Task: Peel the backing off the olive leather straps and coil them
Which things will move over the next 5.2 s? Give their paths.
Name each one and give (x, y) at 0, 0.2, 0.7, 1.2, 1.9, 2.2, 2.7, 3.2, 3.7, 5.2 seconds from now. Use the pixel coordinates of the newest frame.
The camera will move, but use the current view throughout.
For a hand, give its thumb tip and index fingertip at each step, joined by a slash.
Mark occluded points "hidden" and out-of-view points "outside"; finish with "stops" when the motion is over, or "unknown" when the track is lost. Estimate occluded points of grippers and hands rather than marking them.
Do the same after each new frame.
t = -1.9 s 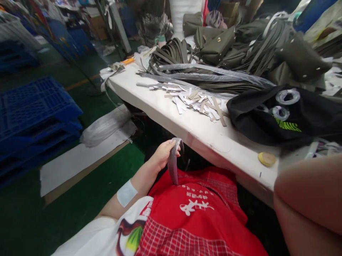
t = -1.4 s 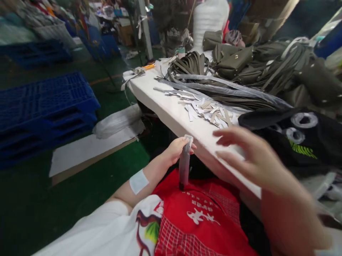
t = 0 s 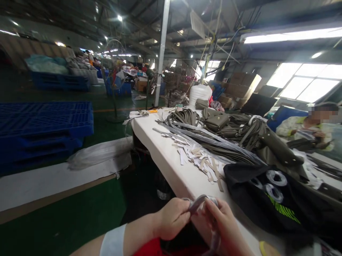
olive strap in translucent film: (200, 201) (200, 199) (186, 207) (184, 203) (186, 193) (184, 199) (179, 196) (194, 204) (185, 203) (195, 186)
left hand: (195, 214)/(193, 226) (192, 202)/(195, 225) (183, 200)/(186, 195) (187, 188)/(194, 194) (183, 179)/(193, 201) (187, 202)/(181, 202) (178, 172)/(184, 195) (193, 206)/(182, 216) (188, 194)/(191, 205) (197, 172)/(198, 179)
right hand: (205, 200)/(202, 217) (203, 205)/(203, 187) unknown

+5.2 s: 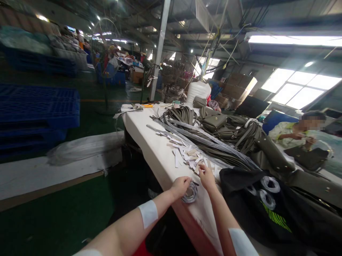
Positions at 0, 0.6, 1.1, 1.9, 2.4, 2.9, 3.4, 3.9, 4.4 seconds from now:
olive strap in translucent film: (190, 192) (190, 193) outside outside outside outside outside outside outside
white paper strip: (201, 167) (203, 180) outside outside outside outside outside outside outside
left hand: (192, 177)/(193, 184) (192, 179)/(192, 184) (177, 244)/outside outside outside outside outside outside outside/(195, 255)
right hand: (199, 169)/(197, 166) (208, 177)/(207, 177) outside outside (184, 255)/outside outside outside outside outside

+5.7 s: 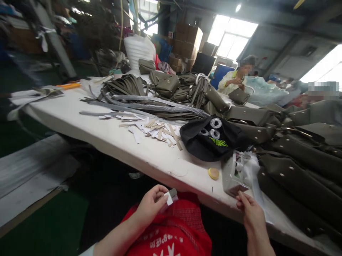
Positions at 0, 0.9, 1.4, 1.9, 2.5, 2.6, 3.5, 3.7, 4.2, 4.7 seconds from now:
olive strap in translucent film: (169, 198) (164, 192) (159, 191) (182, 176) (207, 131) hidden hidden hidden (212, 145) (212, 145)
white paper strip: (168, 199) (160, 195) (158, 196) hidden hidden hidden hidden hidden hidden hidden
olive strap in translucent film: hidden hidden hidden hidden hidden hidden (172, 108) (171, 108) (151, 163) (106, 158)
left hand: (171, 196)/(168, 196) (160, 193)/(160, 192) (161, 194)/(161, 194) unknown
right hand: (238, 193)/(239, 195) (161, 200)/(166, 208) (158, 200)/(157, 203) (181, 184)/(179, 178) (203, 129)/(203, 130) (195, 126)/(194, 126) (180, 110)/(180, 112) (177, 109)/(177, 111) (176, 168)/(173, 167) (157, 172)/(160, 178)

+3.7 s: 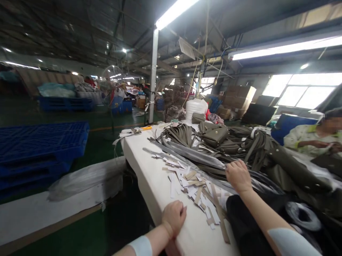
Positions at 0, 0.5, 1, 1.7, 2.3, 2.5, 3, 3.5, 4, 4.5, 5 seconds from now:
olive strap in translucent film: (219, 165) outside (144, 221) outside outside outside outside outside outside outside outside
left hand: (184, 206)/(183, 213) outside (116, 193)/(132, 196) outside outside outside outside outside (145, 226)/(153, 224) outside outside
right hand: (227, 169)/(227, 170) outside outside (169, 255)/(166, 252) outside outside outside outside outside outside outside

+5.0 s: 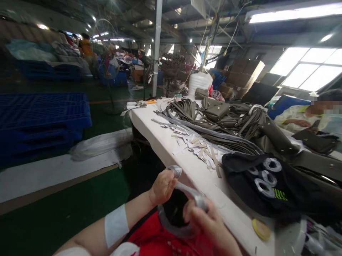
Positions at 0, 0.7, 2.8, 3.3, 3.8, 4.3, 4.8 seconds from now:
olive strap in translucent film: (184, 189) (179, 193) (187, 198) (191, 182) (192, 187) (178, 171) (161, 174)
left hand: (179, 178)/(179, 181) (178, 180)/(178, 180) (191, 183)/(189, 206) (196, 193)/(192, 186) (194, 202)/(188, 202) (176, 152)/(182, 170) (166, 156)/(163, 175)
right hand: (191, 203)/(183, 217) (177, 209)/(171, 217) (194, 205)/(194, 189) (204, 192)/(199, 206) (203, 189)/(196, 176) (186, 189)/(182, 186) (202, 192)/(199, 201)

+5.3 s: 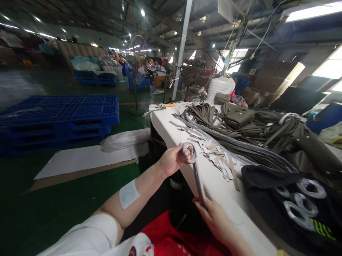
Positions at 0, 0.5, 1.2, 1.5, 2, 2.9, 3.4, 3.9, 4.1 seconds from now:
olive strap in translucent film: (189, 154) (200, 191) (203, 195) (204, 190) (204, 204) (201, 226) (183, 237) (181, 227) (180, 232)
left hand: (184, 143)/(193, 153) (205, 180)/(197, 196) (206, 178)/(209, 180) (201, 173)/(205, 174) (209, 181)/(207, 186) (205, 212)/(208, 214) (193, 214)/(195, 225) (189, 212)/(192, 221) (189, 213)/(189, 219)
right hand: (196, 206)/(193, 207) (212, 191)/(211, 199) (208, 192)/(202, 191) (200, 196)/(199, 199) (203, 211)/(202, 208) (201, 230)/(198, 225) (193, 216)/(192, 214) (190, 158)/(188, 158) (199, 156)/(197, 154)

